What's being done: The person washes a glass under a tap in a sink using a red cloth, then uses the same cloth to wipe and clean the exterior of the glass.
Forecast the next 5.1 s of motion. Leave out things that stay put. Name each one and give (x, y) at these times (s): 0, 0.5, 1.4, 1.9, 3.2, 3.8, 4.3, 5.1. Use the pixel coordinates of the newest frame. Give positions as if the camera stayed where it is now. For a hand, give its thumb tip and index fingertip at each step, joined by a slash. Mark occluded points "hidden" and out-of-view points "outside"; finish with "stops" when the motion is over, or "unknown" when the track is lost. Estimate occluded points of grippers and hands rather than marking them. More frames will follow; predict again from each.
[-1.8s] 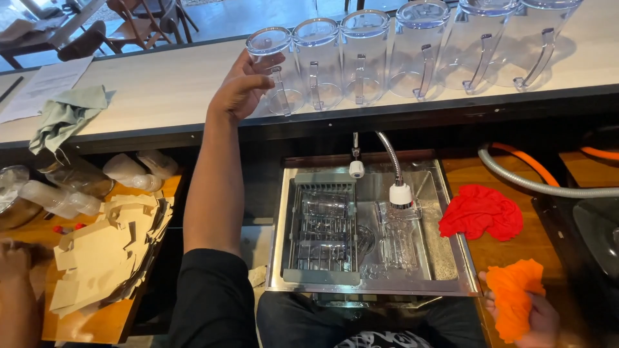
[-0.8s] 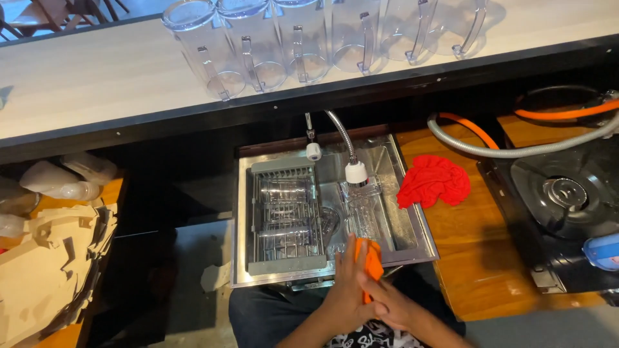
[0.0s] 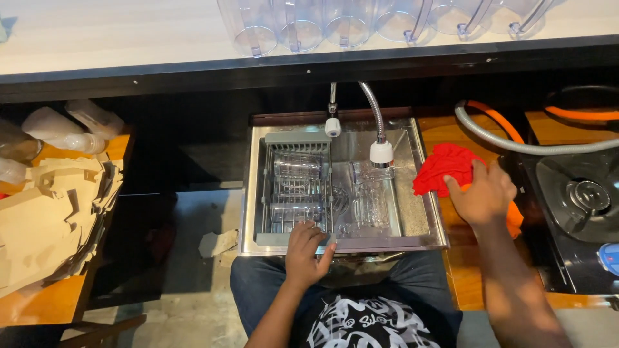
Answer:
red cloth: (445, 167) (384, 179) (368, 192) hidden (377, 197) hidden hidden (374, 206)
left hand: (333, 244)/(327, 238) (351, 192)/(359, 189) (356, 173)/(350, 176) (366, 173)/(366, 171) (380, 195)/(372, 192) (375, 181)/(383, 199) (371, 183)/(374, 201) (378, 182)/(382, 202)
right hand: (447, 175)/(476, 160) (389, 192)/(392, 171) (366, 171)/(352, 170) (380, 164)/(372, 183) (376, 174)/(373, 196) (375, 184)/(375, 204) (362, 194)/(378, 202) (375, 187)/(384, 206)

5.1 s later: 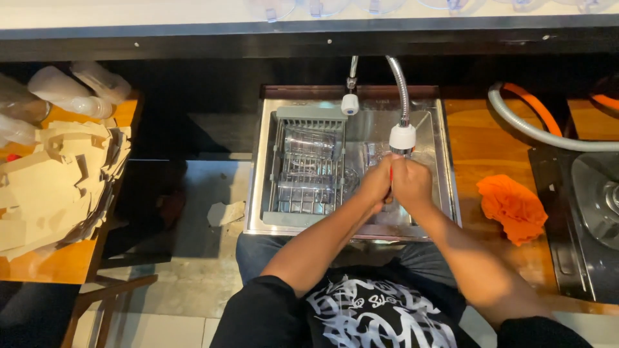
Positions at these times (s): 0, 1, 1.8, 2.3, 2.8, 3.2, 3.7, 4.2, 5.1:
red cloth: (391, 178) (385, 179) (412, 160) (398, 184) (363, 202) (350, 190) (372, 234) (380, 236) (480, 149)
left hand: (397, 154)/(399, 176) (383, 193)/(379, 169) (323, 137)/(332, 136) (476, 199)/(473, 156) (348, 214)/(358, 166) (343, 220)/(365, 160) (402, 226)/(396, 229) (388, 228)/(396, 222) (354, 219)/(348, 214)
right hand: (393, 159)/(401, 180) (397, 195)/(405, 159) (532, 146)/(516, 160) (437, 172)/(430, 159) (387, 210)/(367, 158) (380, 199)/(398, 164) (380, 220)/(381, 204) (391, 208)/(388, 203) (446, 165)/(465, 154)

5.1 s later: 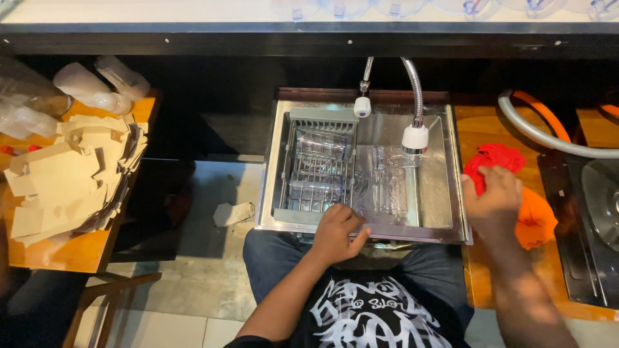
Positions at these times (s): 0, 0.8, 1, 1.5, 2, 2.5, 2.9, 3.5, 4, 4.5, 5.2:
clear glass mug: (392, 184) (392, 184) (392, 184) (392, 184) (392, 184) (392, 184) (392, 184) (392, 184) (392, 184) (409, 182) (407, 178)
left hand: (368, 229)/(362, 224) (367, 229)/(357, 220) (367, 230)/(357, 221) (365, 227)/(358, 219) (361, 113)/(343, 116) (365, 100)/(366, 111) (358, 99)/(364, 107) (400, 163)/(413, 161) (396, 204)/(386, 213) (397, 220)/(393, 219) (399, 217)/(394, 211)
right hand: (460, 178)/(479, 167) (353, 189)/(353, 189) (361, 199)/(363, 195) (374, 197)/(375, 190) (393, 215)/(403, 218) (393, 213)/(404, 219) (392, 211)/(405, 221) (391, 217)/(401, 238) (392, 221)/(400, 235) (399, 201)/(421, 191) (388, 200)/(416, 195)

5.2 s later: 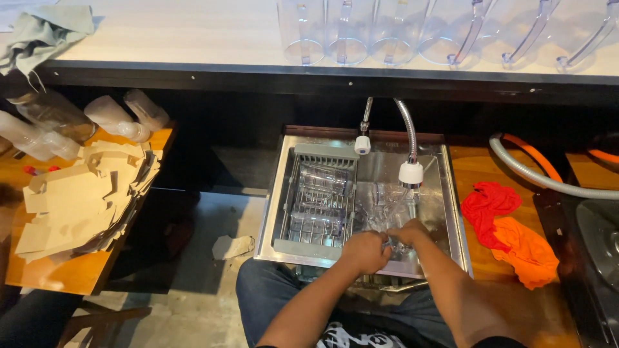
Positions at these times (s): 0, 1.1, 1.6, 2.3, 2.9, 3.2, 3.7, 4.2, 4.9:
clear glass mug: (399, 213) (396, 216) (392, 214) (396, 210) (394, 210) (385, 214) (381, 214) (388, 214) (387, 210)
left hand: (389, 247)/(385, 242) (405, 229)/(381, 197) (405, 226)/(383, 197) (389, 208)/(372, 204) (387, 209)/(372, 201) (381, 223)/(372, 210) (374, 214)/(375, 209) (364, 203)/(376, 206) (369, 205)/(386, 212)
right hand: (381, 232)/(408, 230) (399, 231)/(400, 206) (395, 233)/(399, 197) (387, 224)/(412, 195) (387, 228)/(403, 204) (382, 232)/(400, 208) (392, 225)/(392, 238) (403, 219)/(403, 242) (399, 217)/(411, 237)

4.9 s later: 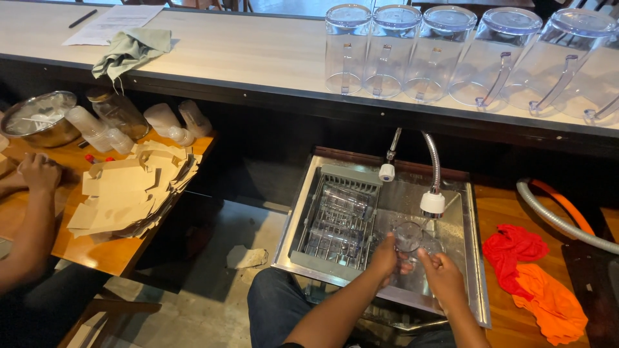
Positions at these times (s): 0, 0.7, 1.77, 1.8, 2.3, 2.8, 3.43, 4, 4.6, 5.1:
clear glass mug: (409, 241) (427, 241) (412, 234) (413, 233) (415, 233) (421, 243) (429, 249) (431, 253) (429, 238) (427, 243)
left hand: (391, 233)/(408, 243) (393, 227)/(411, 239) (422, 248)/(398, 225) (422, 247)/(397, 225) (427, 246)/(403, 221) (434, 258)/(408, 225) (433, 268)/(416, 230) (427, 272)/(433, 238) (435, 247)/(396, 219) (445, 269)/(411, 217)
right hand: (421, 250)/(431, 272) (408, 266)/(425, 264) (416, 274)/(415, 266) (416, 274)/(415, 268) (413, 272)/(415, 269) (412, 272)/(415, 274) (428, 253)/(458, 240) (422, 258)/(448, 249) (425, 265)/(448, 245) (413, 277)/(432, 250)

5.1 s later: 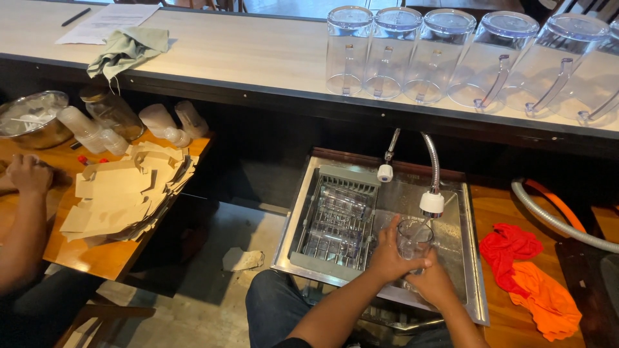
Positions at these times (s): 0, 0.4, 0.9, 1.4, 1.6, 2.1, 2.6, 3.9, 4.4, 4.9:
left hand: (430, 264)/(399, 214) (423, 252)/(393, 210) (428, 258)/(393, 211) (422, 250)/(398, 213) (409, 240)/(390, 214) (402, 236)/(397, 218) (404, 237)/(395, 218) stops
right hand: (400, 272)/(419, 246) (404, 267)/(431, 238) (401, 271)/(421, 238) (407, 263)/(421, 246) (404, 262)/(418, 254) (404, 258)/(424, 250) (403, 263)/(420, 250) (404, 261)/(424, 248) stops

